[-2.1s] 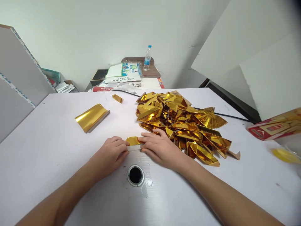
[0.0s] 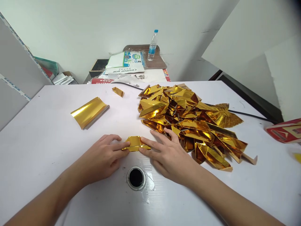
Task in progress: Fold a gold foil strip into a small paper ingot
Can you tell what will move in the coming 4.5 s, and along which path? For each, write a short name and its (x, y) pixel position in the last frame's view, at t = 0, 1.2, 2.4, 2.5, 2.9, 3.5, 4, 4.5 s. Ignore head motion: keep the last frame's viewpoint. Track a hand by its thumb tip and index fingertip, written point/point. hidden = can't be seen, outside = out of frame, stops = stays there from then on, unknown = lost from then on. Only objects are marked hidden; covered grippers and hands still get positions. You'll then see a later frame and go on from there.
left hand: (115, 155)/(128, 156) (125, 148)/(125, 152) (135, 151)/(139, 151) (134, 151)/(140, 152) (132, 151)/(133, 152) (131, 151)/(130, 154) (130, 151)/(132, 150) (129, 151)/(133, 148)
right hand: (151, 154)/(139, 151) (145, 150)/(143, 152) (145, 151)/(139, 153) (144, 151)/(138, 152) (143, 154)/(137, 154) (143, 155)/(138, 156) (146, 159)/(137, 158) (143, 160)/(136, 157)

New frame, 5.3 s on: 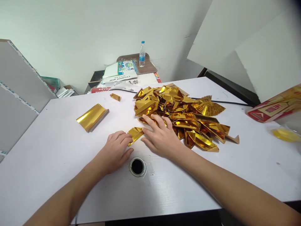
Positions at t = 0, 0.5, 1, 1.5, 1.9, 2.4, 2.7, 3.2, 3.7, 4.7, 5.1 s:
left hand: (131, 148)/(135, 143) (135, 154)/(138, 149) (133, 153)/(137, 149) (132, 153)/(136, 152) (129, 150)/(136, 149) (133, 149)/(137, 147) (134, 146)/(137, 147) (130, 148)/(137, 147) (132, 151)/(140, 152) stops
right hand: (141, 138)/(143, 133) (142, 139)/(137, 135) (145, 149)/(137, 143) (141, 138)/(141, 137) (136, 153)/(137, 141) (137, 145)/(136, 146) (137, 151)/(136, 147) (139, 144)/(138, 147) (140, 145)/(141, 147) (142, 144)/(136, 140) (143, 143)/(134, 138)

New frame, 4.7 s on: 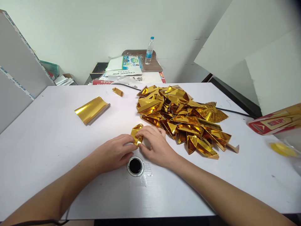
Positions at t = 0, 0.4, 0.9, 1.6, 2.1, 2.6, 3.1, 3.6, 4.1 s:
gold foil strip: (137, 135) (137, 135) (133, 140) (131, 139) (131, 137) stops
left hand: (131, 151)/(138, 153) (130, 150)/(137, 152) (117, 147)/(122, 151) (123, 143)/(123, 143) (124, 142)/(123, 143) (123, 137)/(120, 142) (122, 140)/(128, 143) (124, 142)/(132, 145) (125, 137)/(127, 136)
right hand: (141, 143)/(136, 138) (143, 142)/(134, 136) (149, 138)/(144, 140) (139, 142)/(140, 142) (140, 140)/(140, 142) (142, 135)/(144, 139) (139, 140)/(137, 141) (141, 140)/(134, 142) (139, 137)/(138, 140)

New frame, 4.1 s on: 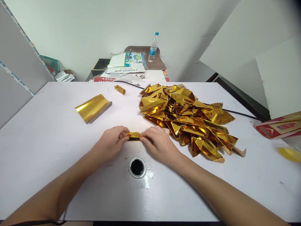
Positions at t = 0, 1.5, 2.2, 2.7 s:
gold foil strip: (135, 136) (133, 135) (133, 136) (127, 135)
left hand: (127, 137)/(129, 136) (108, 144)/(128, 139) (114, 151)/(126, 139) (111, 149)/(118, 133)
right hand: (141, 137)/(140, 140) (147, 146)/(139, 142) (146, 150)/(143, 142) (132, 139)/(132, 135)

